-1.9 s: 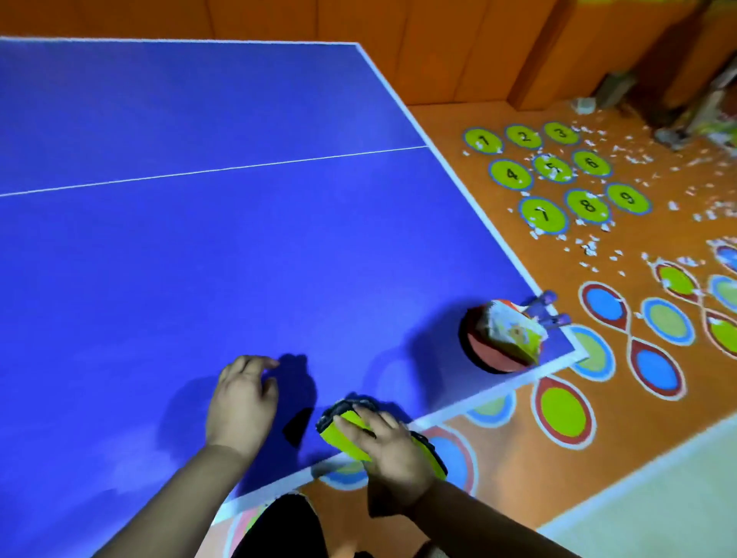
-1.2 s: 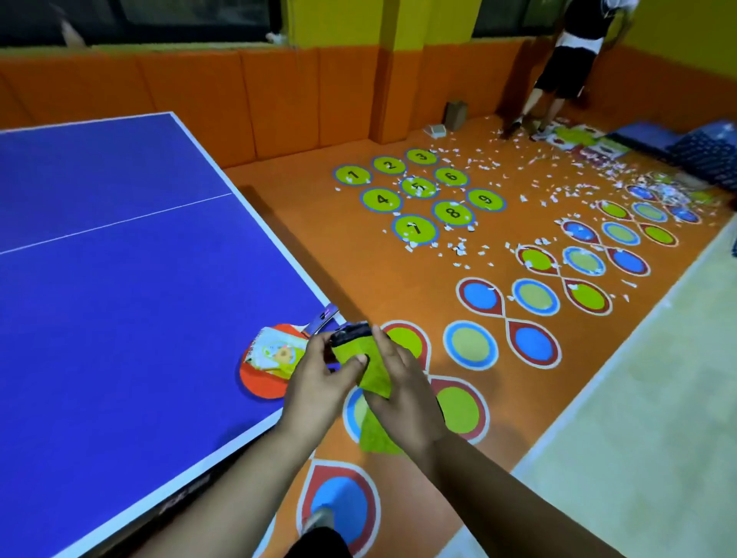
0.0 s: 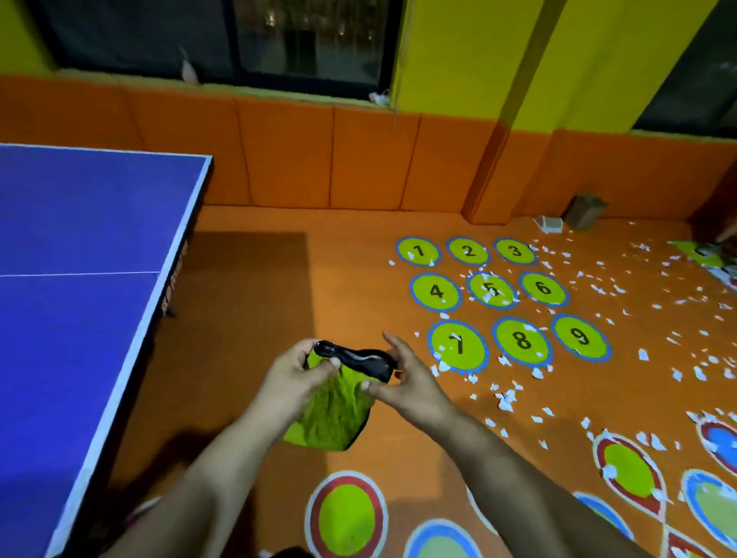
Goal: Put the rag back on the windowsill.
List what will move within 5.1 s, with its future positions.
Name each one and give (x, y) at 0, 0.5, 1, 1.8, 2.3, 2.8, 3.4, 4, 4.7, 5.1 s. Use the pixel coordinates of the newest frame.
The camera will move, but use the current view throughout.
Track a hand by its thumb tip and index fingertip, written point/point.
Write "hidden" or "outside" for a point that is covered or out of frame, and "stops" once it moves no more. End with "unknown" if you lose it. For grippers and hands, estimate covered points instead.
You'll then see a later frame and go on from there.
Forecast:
green rag with black trim: (339, 396) (359, 283) (327, 210) (268, 128) (248, 88) (204, 74) (134, 72) (101, 78) (112, 85) (111, 91)
left hand: (341, 353)/(337, 349) (357, 247)/(349, 248) (321, 172)/(325, 167) unknown
right hand: (358, 383)/(367, 351) (349, 235)/(352, 240) (323, 165)/(319, 164) (272, 86)/(272, 80) (237, 47)/(235, 43) (194, 28)/(193, 26) (139, 35)/(140, 32) (116, 47)/(117, 43) (121, 71)/(123, 74) (113, 72)/(120, 78)

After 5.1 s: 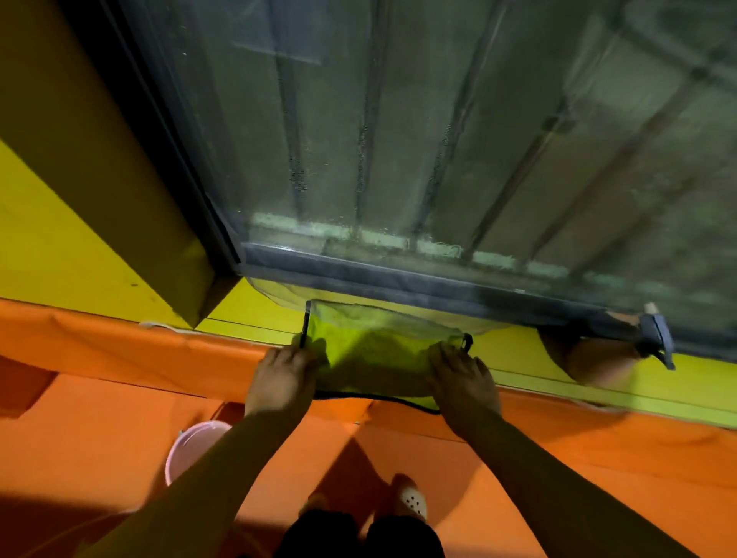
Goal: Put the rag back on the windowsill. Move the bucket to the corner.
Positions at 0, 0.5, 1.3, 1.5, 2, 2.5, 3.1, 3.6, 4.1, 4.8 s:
green rag with black trim: (378, 356) (395, 355) (382, 357) (382, 357) (382, 357) (382, 357) (382, 357) (382, 357) hidden hidden
peach spray bottle with gray trigger: (610, 357) (610, 357) (607, 363) (567, 360) (293, 313) (237, 284) (231, 288) (244, 277) hidden hidden
left hand: (311, 374)/(312, 365) (345, 363)/(335, 344) (463, 398)/(468, 394) (436, 398)/(440, 393) (255, 401)/(262, 374) (175, 408)/(183, 383) (180, 403)/(184, 379) (128, 491)/(127, 473) (170, 496)/(163, 489) (173, 495)/(170, 489)
right hand: (433, 386)/(435, 373) (487, 374)/(486, 356) (648, 352)/(652, 351) (596, 344)/(596, 344) (283, 301)/(292, 284) (215, 259)/(223, 243) (221, 269)/(221, 240) (202, 412)/(194, 413) (215, 441)/(213, 440) (223, 436)/(217, 430)

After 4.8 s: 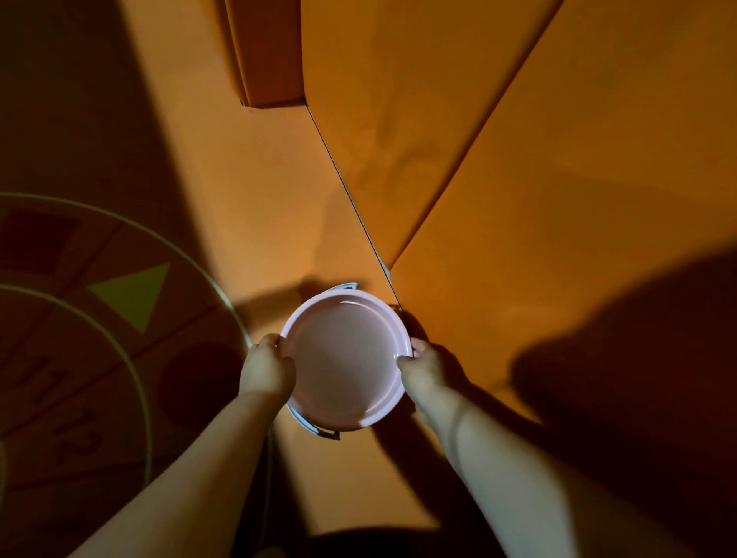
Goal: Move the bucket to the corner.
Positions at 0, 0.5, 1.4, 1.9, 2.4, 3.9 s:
small pink bucket: (344, 360) (360, 428) outside outside (249, 59) (250, 46)
left hand: (280, 358)/(284, 343) (275, 415)/(272, 407) outside outside (206, 82)/(204, 79) (201, 66)/(196, 67)
right hand: (399, 363)/(397, 344) (439, 425)/(429, 396) outside outside (275, 20)/(280, 27) (298, 87)/(311, 95)

